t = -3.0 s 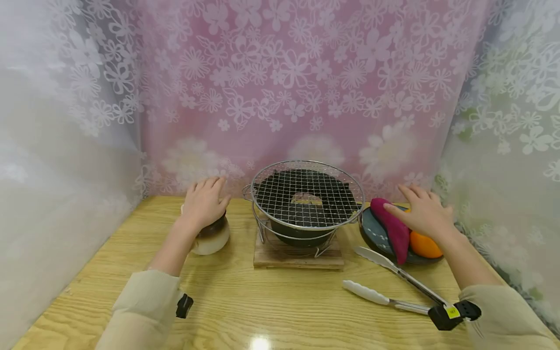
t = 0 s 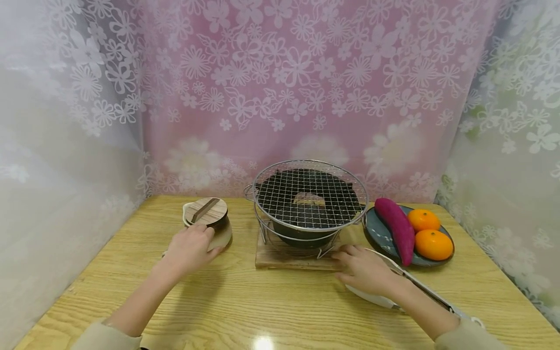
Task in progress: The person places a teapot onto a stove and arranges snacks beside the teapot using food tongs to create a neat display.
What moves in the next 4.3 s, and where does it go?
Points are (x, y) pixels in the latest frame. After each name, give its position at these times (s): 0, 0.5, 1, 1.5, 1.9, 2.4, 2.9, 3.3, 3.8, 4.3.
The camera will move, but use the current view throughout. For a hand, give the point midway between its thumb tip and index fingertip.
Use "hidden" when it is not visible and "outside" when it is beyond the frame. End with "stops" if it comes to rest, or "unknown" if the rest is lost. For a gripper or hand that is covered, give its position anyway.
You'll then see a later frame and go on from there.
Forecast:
ceramic teapot with wooden lid: (208, 226) (208, 226) (208, 226) (208, 226) (210, 227) (211, 226) (209, 225) (206, 224) (206, 219) (212, 209)
left hand: (222, 245) (207, 247) (199, 251) (193, 251) (188, 248) (189, 248) (189, 249) (186, 248) (188, 239) (194, 230)

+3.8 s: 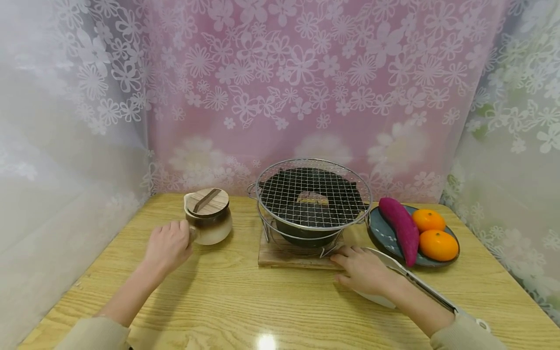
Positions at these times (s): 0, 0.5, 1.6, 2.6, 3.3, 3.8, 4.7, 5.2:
ceramic teapot with wooden lid: (208, 217) (215, 206) (220, 187) (220, 177) (224, 168) (231, 163) (242, 149) (255, 146)
left hand: (192, 237) (198, 227) (204, 210) (204, 201) (206, 192) (214, 184) (223, 169) (238, 165)

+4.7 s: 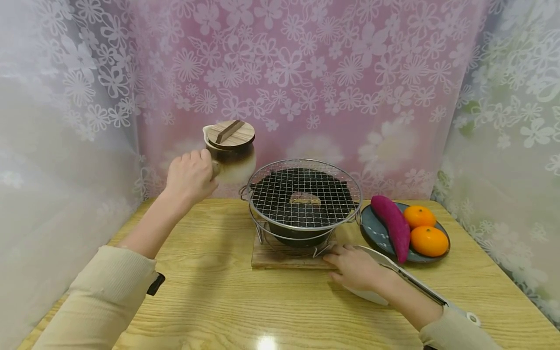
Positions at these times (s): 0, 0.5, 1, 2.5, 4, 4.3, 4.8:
ceramic teapot with wooden lid: (231, 152) (243, 148) (257, 150) (285, 158) stops
left hand: (212, 172) (227, 168) (241, 170) (266, 173) (268, 178) stops

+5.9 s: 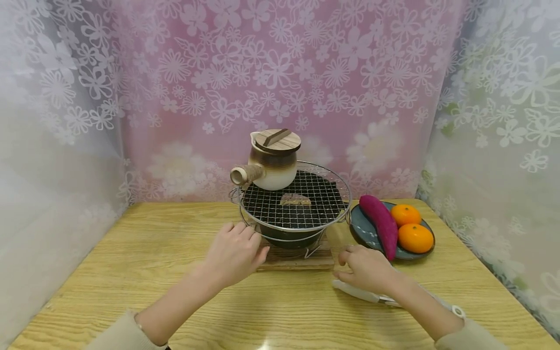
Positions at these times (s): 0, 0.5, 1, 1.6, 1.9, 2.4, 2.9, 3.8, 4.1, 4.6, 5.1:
metal tongs with white tips: (382, 297) (382, 297) (382, 297) (382, 297) (382, 297) (391, 286) (390, 284) (396, 279) (402, 273) (416, 259) (436, 248)
left hand: (265, 246) (255, 255) (262, 264) stops
right hand: (344, 270) (356, 265) (378, 268) (387, 277) (390, 285) (387, 283) (385, 283) (392, 280) (404, 272) (417, 259) (439, 249)

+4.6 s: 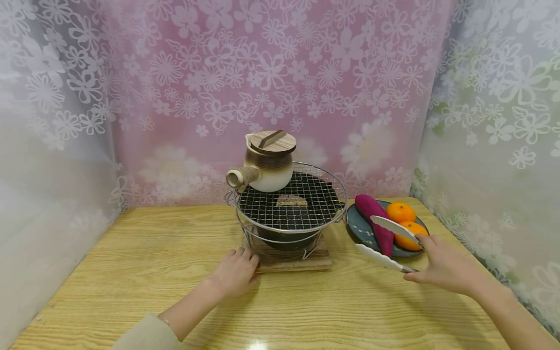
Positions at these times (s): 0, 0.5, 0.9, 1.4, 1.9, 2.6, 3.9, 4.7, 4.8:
metal tongs with white tips: (415, 257) (433, 245) (443, 243) (455, 249) (456, 252) (450, 253) (457, 250) (450, 242) (448, 241)
orange mandarin: (411, 235) (411, 235) (411, 235) (411, 235) (411, 235) (411, 235) (411, 229) (404, 219) (402, 218)
right hand: (414, 256) (435, 245) (447, 246) (460, 254) (461, 256) (456, 260) (461, 257) (453, 244) (452, 243)

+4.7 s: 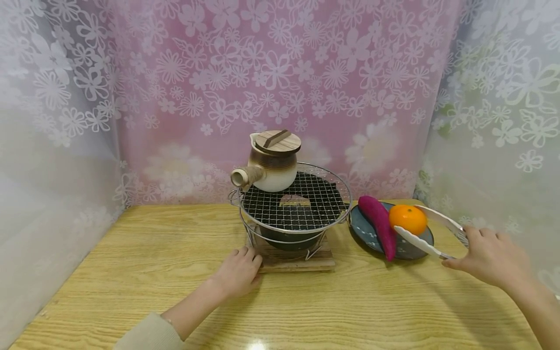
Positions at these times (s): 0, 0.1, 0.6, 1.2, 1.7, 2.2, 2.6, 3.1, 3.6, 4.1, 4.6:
metal tongs with white tips: (455, 245) (453, 244) (448, 238) (445, 231) (443, 225) (439, 223) (433, 221) (427, 219) (420, 220) (415, 220) (409, 219)
orange mandarin: (409, 221) (407, 220) (398, 213) (393, 206) (390, 199) (386, 197) (379, 196) (371, 195) (364, 197) (358, 198) (351, 198)
right hand: (458, 247) (457, 246) (448, 240) (446, 232) (444, 227) (440, 225) (434, 223) (427, 221) (423, 222) (417, 222) (411, 221)

